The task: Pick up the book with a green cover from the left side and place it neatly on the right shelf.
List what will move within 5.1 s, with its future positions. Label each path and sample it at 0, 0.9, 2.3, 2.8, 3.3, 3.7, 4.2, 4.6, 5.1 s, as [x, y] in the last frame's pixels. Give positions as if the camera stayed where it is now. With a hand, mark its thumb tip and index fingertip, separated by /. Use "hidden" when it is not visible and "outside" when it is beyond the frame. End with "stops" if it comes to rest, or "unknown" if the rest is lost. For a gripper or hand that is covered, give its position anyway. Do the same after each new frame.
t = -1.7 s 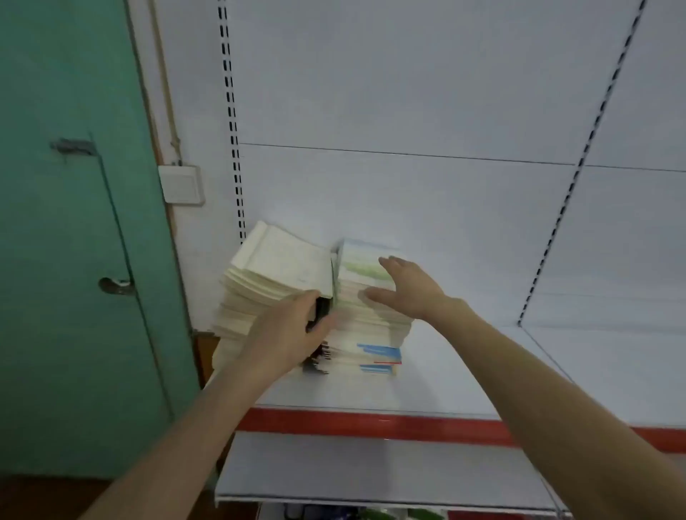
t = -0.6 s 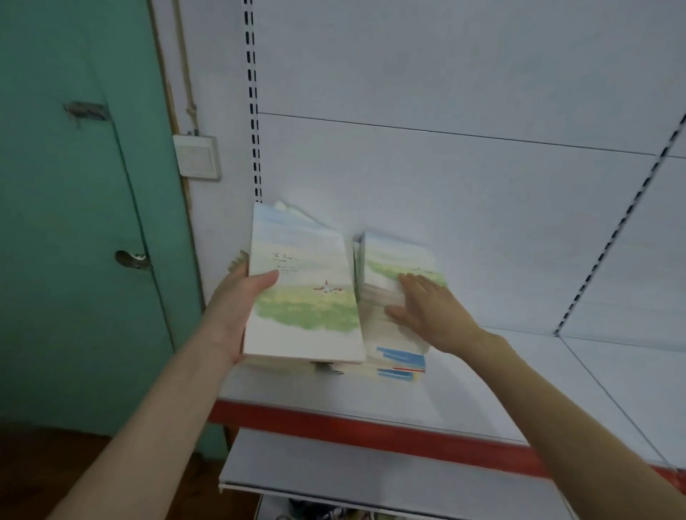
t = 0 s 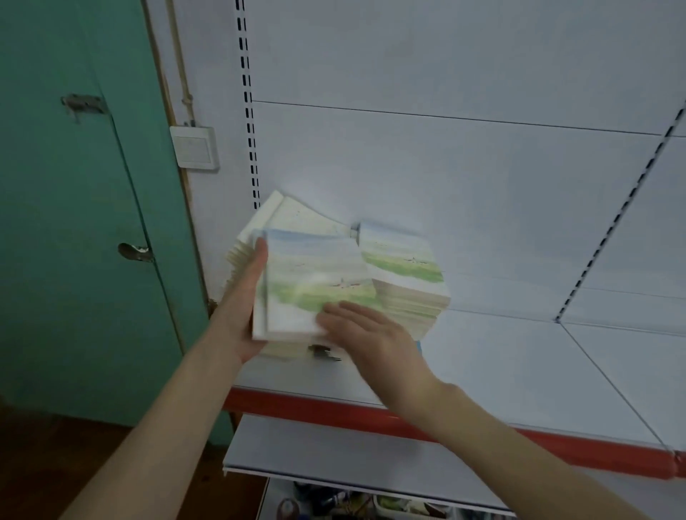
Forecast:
stack of sky-and-meadow notebooks: [316, 285] [317, 294] [309, 338] [473, 460] outside outside outside outside outside
left hand: [277, 246]/[305, 254] [289, 273]/[289, 272] [276, 327]/[280, 314] [430, 445]/[395, 346] outside outside outside outside outside
right hand: [331, 336]/[317, 324] [308, 345]/[298, 323] [323, 413]/[310, 367] [549, 456]/[522, 447] outside outside outside outside outside

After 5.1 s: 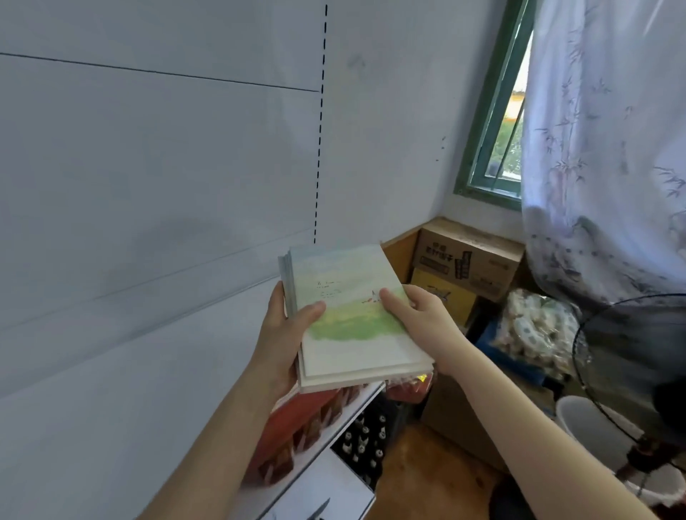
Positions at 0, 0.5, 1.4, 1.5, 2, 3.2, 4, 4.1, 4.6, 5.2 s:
stack of sky-and-meadow notebooks: [352, 312] [354, 272] [322, 282] [320, 281] [316, 283] [321, 279] hidden hidden hidden hidden
left hand: [325, 303]/[308, 272] [337, 268]/[322, 252] [312, 282]/[300, 288] [310, 281]/[299, 288] [301, 287]/[297, 288] [327, 315]/[297, 298] unknown
right hand: [381, 286]/[377, 291] [366, 260]/[367, 259] [326, 275]/[326, 277] [324, 275]/[325, 276] [321, 277]/[331, 276] [351, 299]/[335, 274] outside unknown

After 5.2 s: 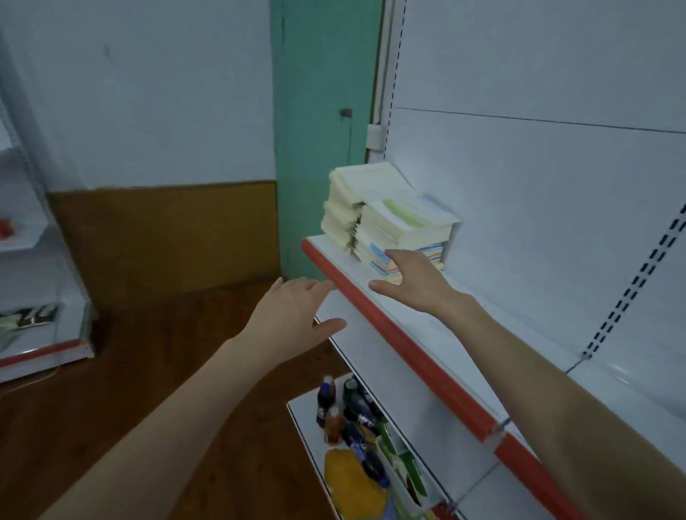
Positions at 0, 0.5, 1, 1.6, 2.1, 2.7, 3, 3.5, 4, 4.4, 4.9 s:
sky-and-meadow notebook: [413, 211] [413, 211] [407, 212] [340, 240] [316, 231] [321, 240] [313, 234] [308, 236] [315, 236] [309, 237] [307, 243]
stack of green cottage notebooks: hidden hidden hidden [343, 177] [379, 199] [303, 208] [305, 213] [300, 215] [304, 207] [303, 218] [304, 224]
left hand: [350, 315]/[339, 271] [328, 237]/[328, 214] [324, 220]/[334, 206] [332, 219]/[340, 225] [304, 207]/[314, 208] [314, 212]/[323, 217] [306, 208]/[316, 211] [300, 209]/[312, 213] [310, 208]/[319, 209] [303, 214]/[308, 212] [302, 219]/[310, 218]
right hand: [369, 283]/[385, 251] [362, 215]/[384, 199] [368, 208]/[376, 219] [308, 211]/[325, 213] [378, 212]/[386, 219] [295, 226]/[304, 228] [375, 223]/[388, 222] [394, 216]/[396, 210] [301, 236]/[305, 234] [374, 219]/[386, 217] [383, 221]/[388, 226]

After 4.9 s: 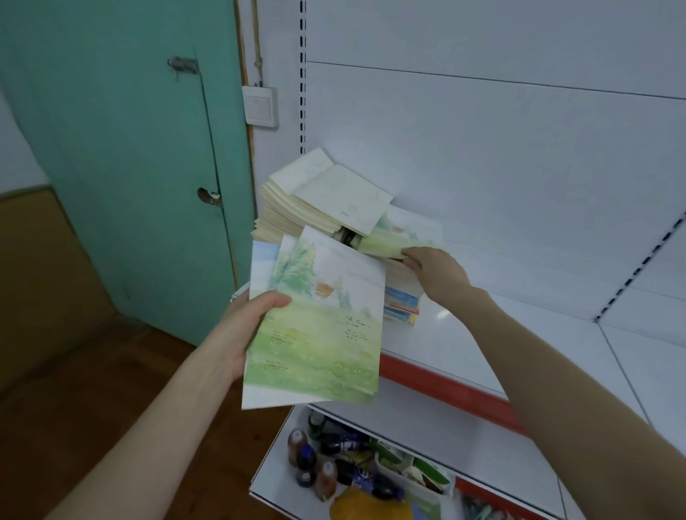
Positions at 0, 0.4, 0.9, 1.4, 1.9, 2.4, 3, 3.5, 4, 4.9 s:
sky-and-meadow notebook: [300, 329] [312, 350] [308, 382] [483, 512] outside outside hidden outside outside outside
stack of green cottage notebooks: [319, 316] [338, 335] [340, 362] outside outside hidden hidden hidden outside outside
left hand: [291, 300]/[296, 290] [307, 318]/[312, 308] [312, 334]/[329, 323] [518, 494]/[523, 449] outside unknown
right hand: [407, 253]/[402, 255] [441, 249]/[430, 249] [356, 420]/[357, 381] outside unknown

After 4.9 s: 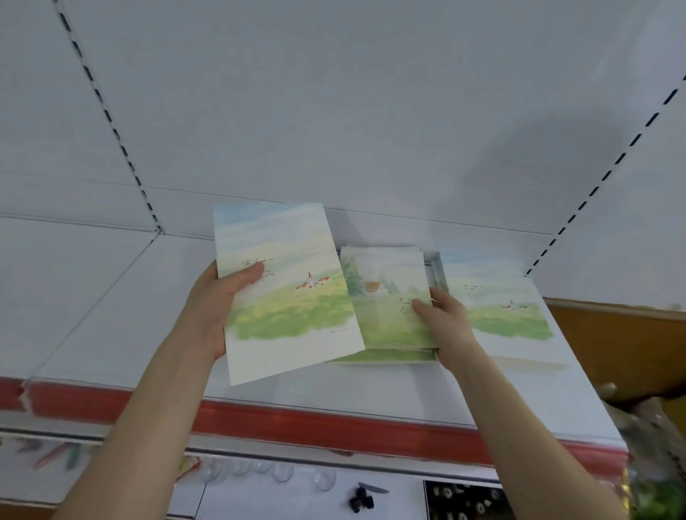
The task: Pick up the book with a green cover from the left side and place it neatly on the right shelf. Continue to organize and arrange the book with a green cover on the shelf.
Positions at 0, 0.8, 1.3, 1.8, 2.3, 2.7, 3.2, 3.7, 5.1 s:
sky-and-meadow notebook: [285, 289] [324, 280] [363, 280] [499, 300] [494, 312] [500, 307] [499, 304] [506, 304] [495, 302]
stack of green cottage notebooks: [388, 302] [400, 305] [373, 303] [373, 303] [373, 303] [373, 303] [373, 303] [373, 303] [377, 301]
left hand: [265, 268]/[265, 252] [307, 255]/[310, 239] [346, 254]/[350, 239] [481, 275]/[462, 264] [476, 307]/[451, 278] [510, 353]/[472, 301] [493, 355]/[474, 297] [499, 360]/[473, 296] [358, 345]/[348, 309]
right hand: [415, 306]/[410, 296] [404, 305]/[410, 299] [456, 264]/[446, 267] [546, 281]/[542, 271] [540, 313]/[532, 301] [525, 365]/[536, 313] [524, 364]/[534, 307] [543, 354]/[549, 300] [379, 311]/[408, 282]

